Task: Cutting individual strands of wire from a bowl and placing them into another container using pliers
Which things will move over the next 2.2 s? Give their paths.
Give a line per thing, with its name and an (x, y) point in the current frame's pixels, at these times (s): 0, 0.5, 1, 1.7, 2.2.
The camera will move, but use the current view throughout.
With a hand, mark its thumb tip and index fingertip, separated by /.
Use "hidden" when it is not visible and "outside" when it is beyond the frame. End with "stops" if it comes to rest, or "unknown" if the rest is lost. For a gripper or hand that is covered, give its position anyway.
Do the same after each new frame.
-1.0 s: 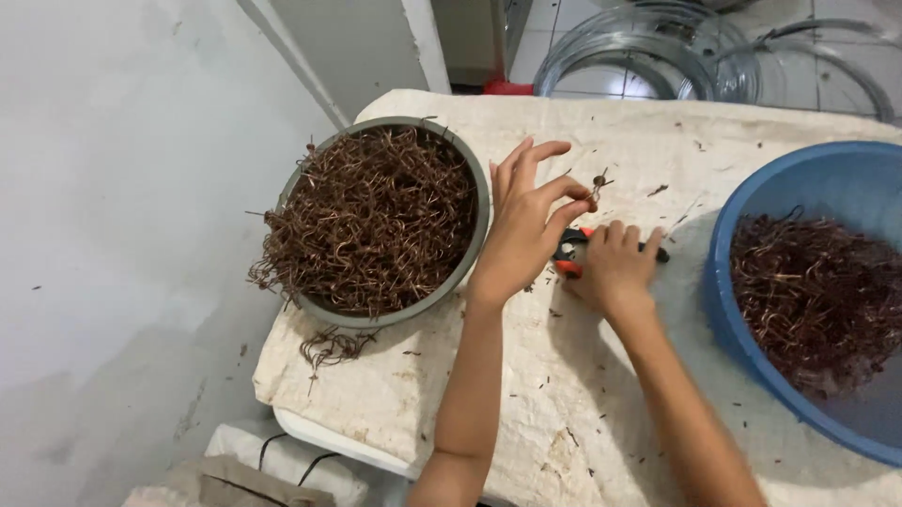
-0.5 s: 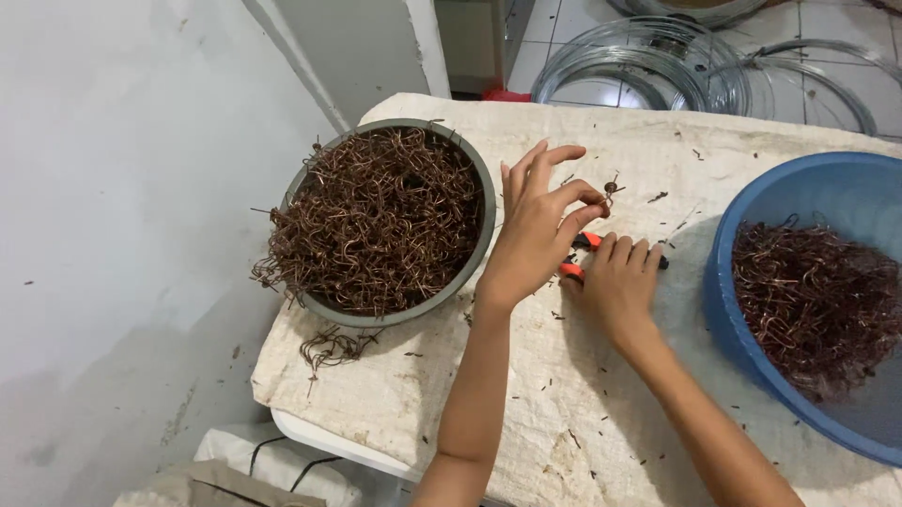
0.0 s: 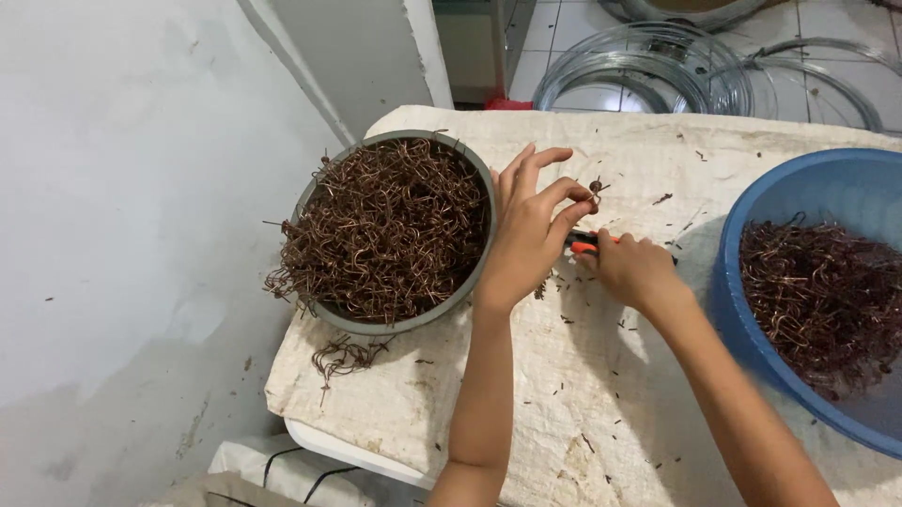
orange and black pliers: (584, 244) (582, 241) (611, 218) (595, 228) (607, 218)
small twisted copper wire piece: (595, 192) (593, 214) (560, 191) (568, 201) (572, 188)
left hand: (591, 202)/(588, 207) (587, 212)/(583, 219) (549, 196)/(546, 199) (561, 204)/(557, 208) (565, 191)/(561, 199)
right hand: (582, 259)/(608, 241) (597, 250)/(614, 237) (625, 252)/(625, 243) (603, 270)/(603, 255) (600, 268)/(604, 258)

